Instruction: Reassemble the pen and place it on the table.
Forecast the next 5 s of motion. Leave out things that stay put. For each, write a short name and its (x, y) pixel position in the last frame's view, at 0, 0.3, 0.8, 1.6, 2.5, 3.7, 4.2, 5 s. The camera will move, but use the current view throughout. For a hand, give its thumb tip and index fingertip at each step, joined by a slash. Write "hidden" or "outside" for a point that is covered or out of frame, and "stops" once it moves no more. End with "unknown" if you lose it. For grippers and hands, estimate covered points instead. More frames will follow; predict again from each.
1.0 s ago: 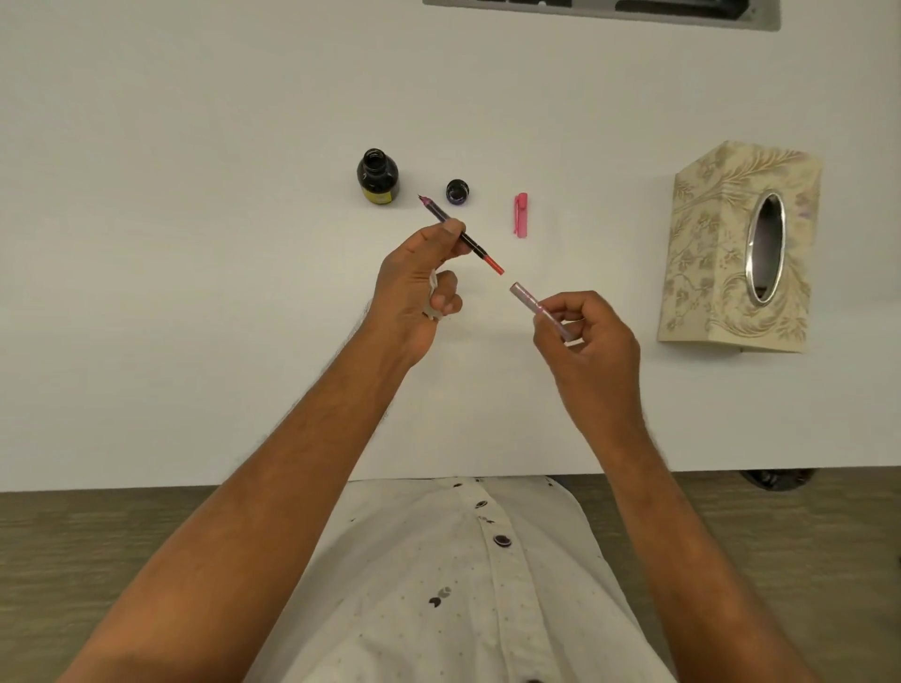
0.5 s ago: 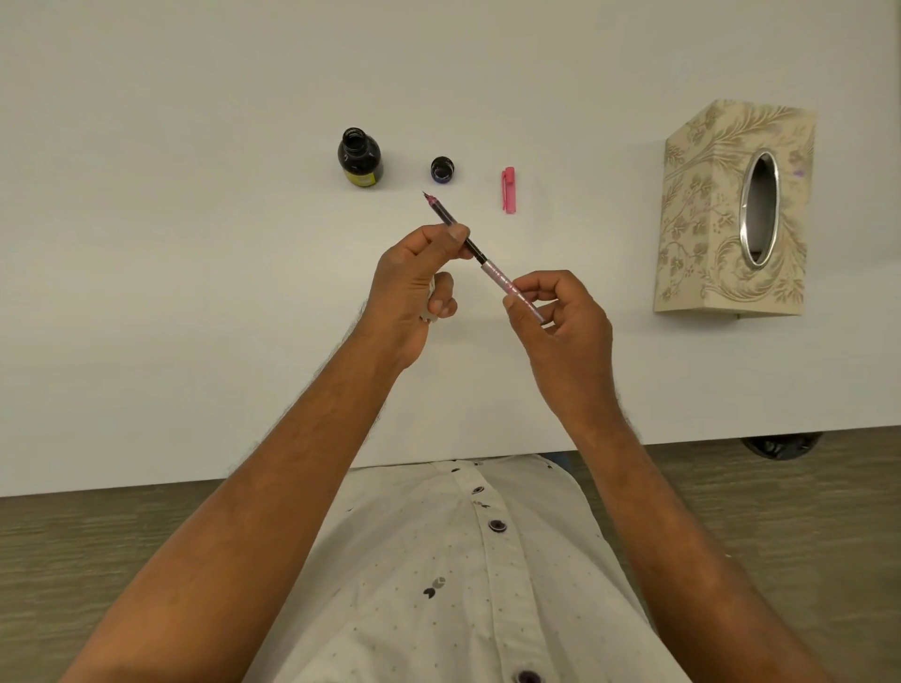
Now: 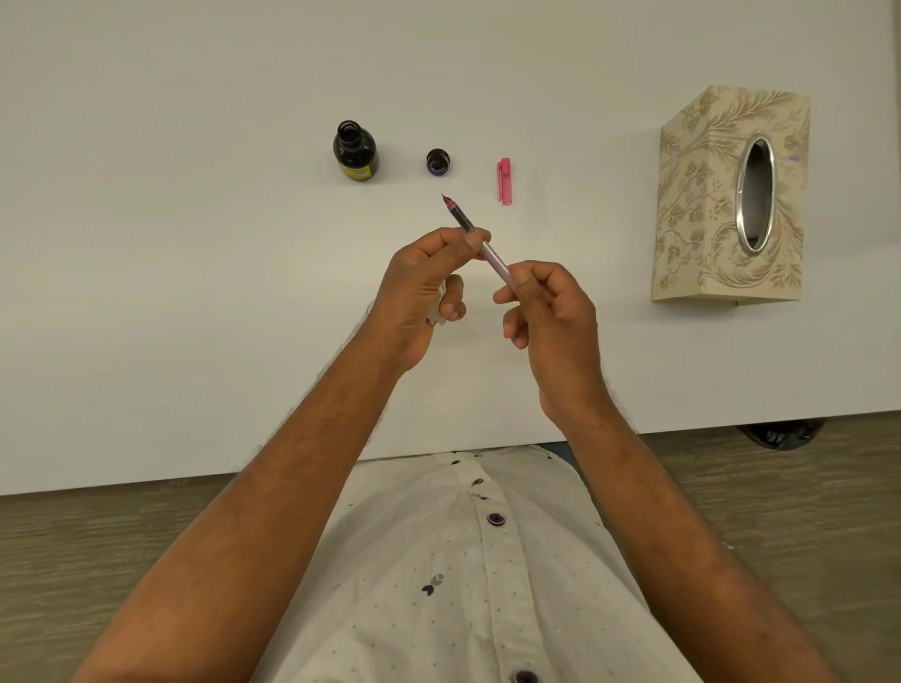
fountain pen nib section with ink converter: (466, 224) (478, 230) (491, 227) (484, 232) (492, 234) (484, 228) (490, 230) (544, 197)
pale pink pen barrel: (503, 272) (515, 279) (517, 291) (513, 283) (521, 291) (508, 278) (512, 281) (544, 234)
crumpled white tissue: (438, 308) (446, 312) (459, 308) (453, 309) (459, 312) (451, 304) (456, 304) (441, 309)
left hand: (472, 239)/(483, 242) (485, 247)/(500, 249) (496, 240)/(506, 233) (488, 241)/(498, 239) (499, 246)/(507, 247) (490, 237)/(496, 241) (498, 238)/(501, 249) (474, 240)/(478, 241)
right hand: (523, 274)/(509, 275) (512, 281)/(513, 281) (536, 268)/(503, 281) (506, 289)/(516, 282) (549, 277)/(499, 308) (508, 279)/(512, 283) (515, 284)/(513, 286) (545, 239)/(551, 235)

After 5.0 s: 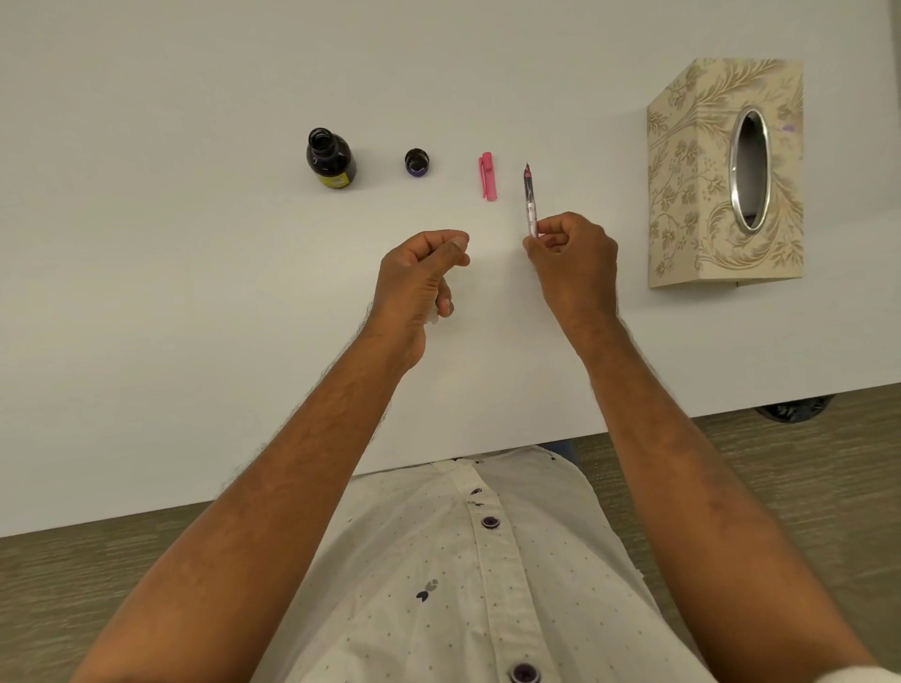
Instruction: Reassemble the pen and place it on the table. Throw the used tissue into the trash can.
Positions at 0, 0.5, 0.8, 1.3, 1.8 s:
crumpled white tissue: (431, 315) hidden hidden hidden (353, 487)
left hand: (458, 242)/(463, 242) (451, 244)/(457, 244) (450, 249)/(453, 248) (422, 271)/(435, 279) (364, 502)/(335, 459)
right hand: (533, 234)/(540, 228) (528, 234)/(534, 233) (522, 232)/(535, 233) (526, 240)/(542, 218) (406, 359)/(400, 325)

